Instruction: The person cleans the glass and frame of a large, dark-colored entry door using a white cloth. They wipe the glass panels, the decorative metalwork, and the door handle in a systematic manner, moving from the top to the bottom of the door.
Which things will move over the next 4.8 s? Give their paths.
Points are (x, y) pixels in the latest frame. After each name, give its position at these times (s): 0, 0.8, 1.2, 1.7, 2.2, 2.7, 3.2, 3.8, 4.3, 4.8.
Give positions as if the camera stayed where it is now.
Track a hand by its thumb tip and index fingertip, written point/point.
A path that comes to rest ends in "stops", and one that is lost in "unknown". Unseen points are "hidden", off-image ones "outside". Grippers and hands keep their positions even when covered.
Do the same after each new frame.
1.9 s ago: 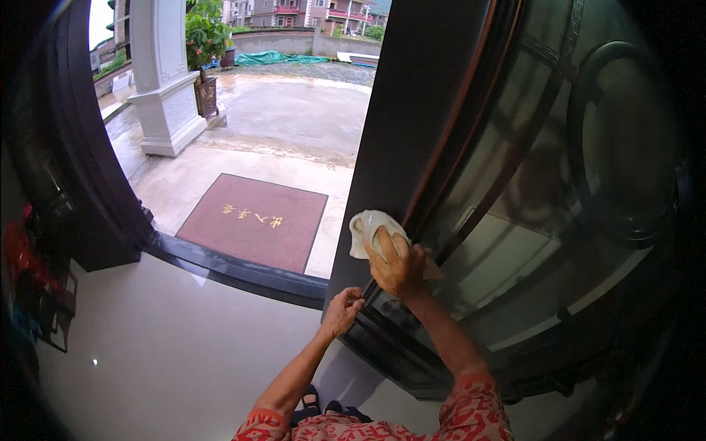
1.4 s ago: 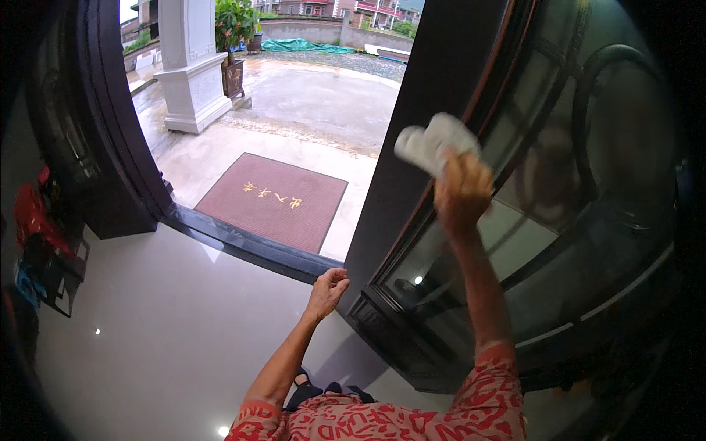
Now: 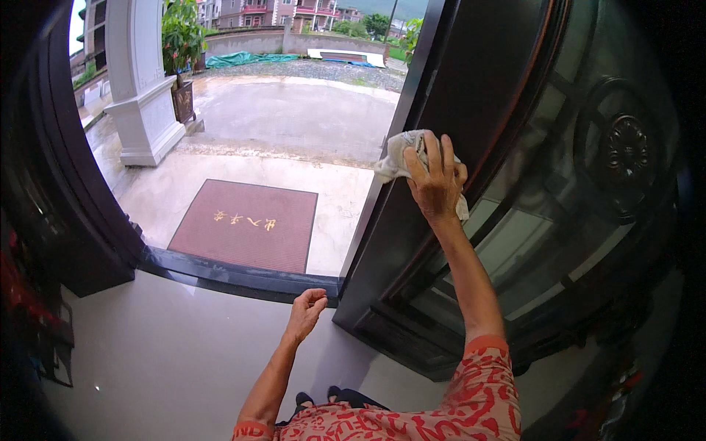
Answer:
white cloth: (410, 158) (393, 244) (505, 138) (444, 207) (514, 205) (477, 239) (450, 223) (403, 211) (421, 168) (403, 208)
left hand: (326, 299)/(325, 292) (343, 287)/(342, 282) (375, 279)/(374, 275) (412, 245)/(402, 231) (410, 247)/(396, 209) (421, 245)/(408, 205) (402, 244)/(392, 228) (353, 267)/(355, 263) (310, 269)/(312, 264) (275, 264)/(279, 261)
right hand: (411, 169)/(411, 158) (382, 248)/(381, 246) (496, 151)/(519, 135) (434, 215)/(444, 199) (498, 211)/(509, 195) (468, 247)/(470, 231) (450, 238)/(455, 223) (394, 218)/(384, 209) (408, 179)/(399, 161) (387, 213)/(380, 202)

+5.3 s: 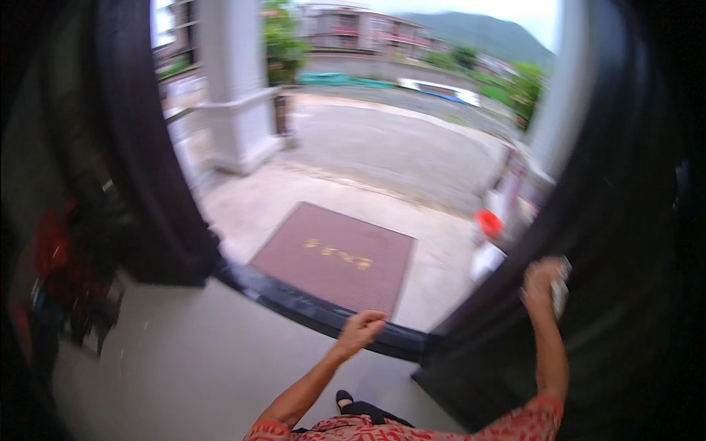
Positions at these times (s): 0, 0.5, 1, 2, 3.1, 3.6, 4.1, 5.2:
white cloth: (557, 284) (360, 285) (186, 255) (124, 177) (121, 173) (104, 143) (106, 139) (97, 151)
left hand: (379, 321)/(381, 315) (296, 281)/(299, 278) (166, 265)/(169, 263) (122, 221)/(124, 219) (112, 226)/(116, 227) (111, 216)/(114, 216) (116, 207)/(120, 206) (110, 223)/(113, 223)
right hand: (537, 273)/(543, 268) (491, 325)/(494, 322) (194, 250)/(190, 231) (124, 184)/(116, 182) (121, 182)/(114, 180) (111, 143)/(101, 143) (111, 144)/(102, 141) (100, 152)/(95, 148)

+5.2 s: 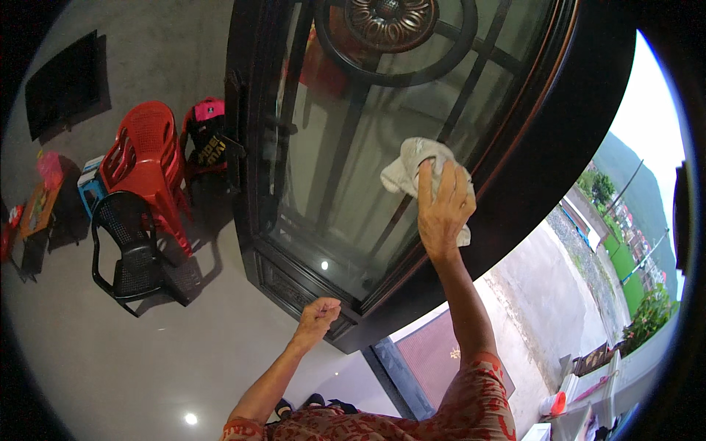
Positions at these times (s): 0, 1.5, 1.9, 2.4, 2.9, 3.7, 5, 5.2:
white cloth: (426, 176) (358, 239) (421, 189) (391, 140) (446, 138) (321, 100) (360, 49) (426, 68)
left hand: (339, 310)/(340, 304) (373, 247)/(353, 222) (453, 221)/(440, 187) (406, 161)/(396, 132) (463, 179)/(471, 146) (341, 106)/(321, 87) (383, 62)/(374, 38) (441, 94)/(450, 70)
right hand: (432, 187)/(429, 166) (448, 261)/(462, 231) (459, 234)/(473, 208) (464, 241)/(479, 218) (462, 240)/(478, 217) (470, 250)/(487, 221) (464, 247)/(483, 229) (461, 238)/(478, 217)

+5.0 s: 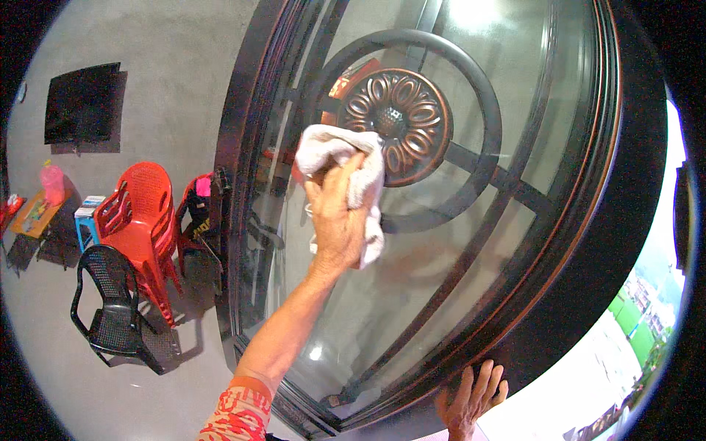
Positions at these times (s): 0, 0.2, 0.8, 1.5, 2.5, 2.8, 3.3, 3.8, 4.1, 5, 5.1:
white cloth: (344, 172) (420, 204) (377, 174) (321, 217) (260, 197) (313, 243) (275, 240) (255, 300) (276, 296) (252, 289) (247, 290)
left hand: (371, 189)/(362, 159) (437, 237)/(450, 207) (386, 206)/(391, 166) (354, 231)/(321, 202) (282, 207)/(266, 190) (329, 263)/(321, 245) (296, 251)/(277, 227) (265, 296)/(252, 292) (293, 300)/(278, 292) (272, 290)/(253, 277) (265, 293)/(248, 282)
right hand: (449, 386)/(472, 370) (446, 382)/(467, 363) (448, 383)/(474, 364) (449, 382)/(475, 361) (451, 383)/(478, 364) (454, 380)/(484, 361) (454, 379)/(481, 360) (456, 379)/(485, 360) (464, 377)/(488, 355) (453, 379)/(488, 357) (453, 379)/(488, 358)

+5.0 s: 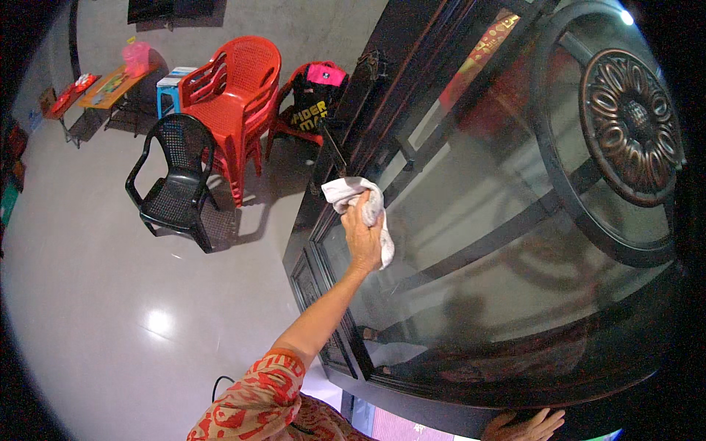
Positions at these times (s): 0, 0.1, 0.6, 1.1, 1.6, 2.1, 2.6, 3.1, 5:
white cloth: (360, 207) (351, 205) (350, 251) (431, 314) (593, 369) (495, 393) (506, 402) (453, 372) (337, 235)
left hand: (383, 217)/(367, 194) (370, 215)/(356, 196) (361, 248)/(347, 245) (445, 337)/(440, 312) (570, 404)/(601, 387) (496, 417)/(514, 398) (502, 426)/(519, 409) (469, 389)/(469, 369) (346, 228)/(329, 215)
right hand: (516, 409)/(551, 403) (516, 409)/(551, 404) (523, 407)/(554, 400) (511, 420)/(536, 416) outside outside outside outside (496, 389)/(520, 383)

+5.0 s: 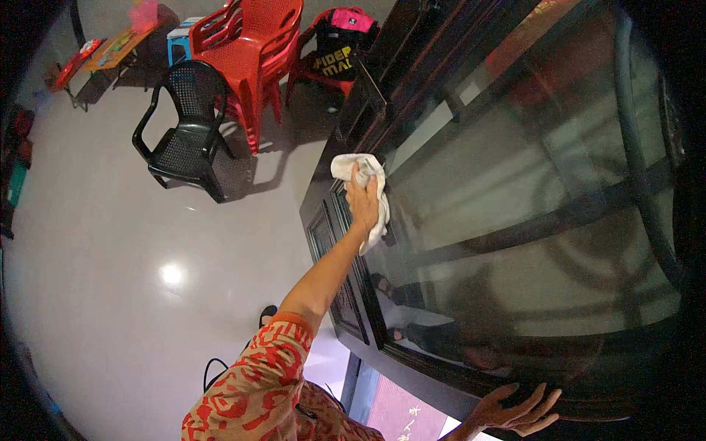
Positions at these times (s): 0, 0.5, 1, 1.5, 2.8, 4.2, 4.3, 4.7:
white cloth: (363, 186) (410, 296) (387, 255) (359, 206) (355, 170) (473, 21) outside (529, 3)
left hand: (373, 180)/(355, 164) (431, 314)/(406, 287) (399, 261)/(386, 240) (367, 197)/(363, 192) (371, 170)/(349, 153) (504, 53)/(496, 6) (526, 32)/outside (556, 36)/(558, 4)
right hand: (522, 384)/(546, 381) (525, 385)/(547, 372) (521, 391)/(545, 386) (521, 386)/(545, 386) (516, 316)/(543, 310) (504, 308)/(522, 301) stops

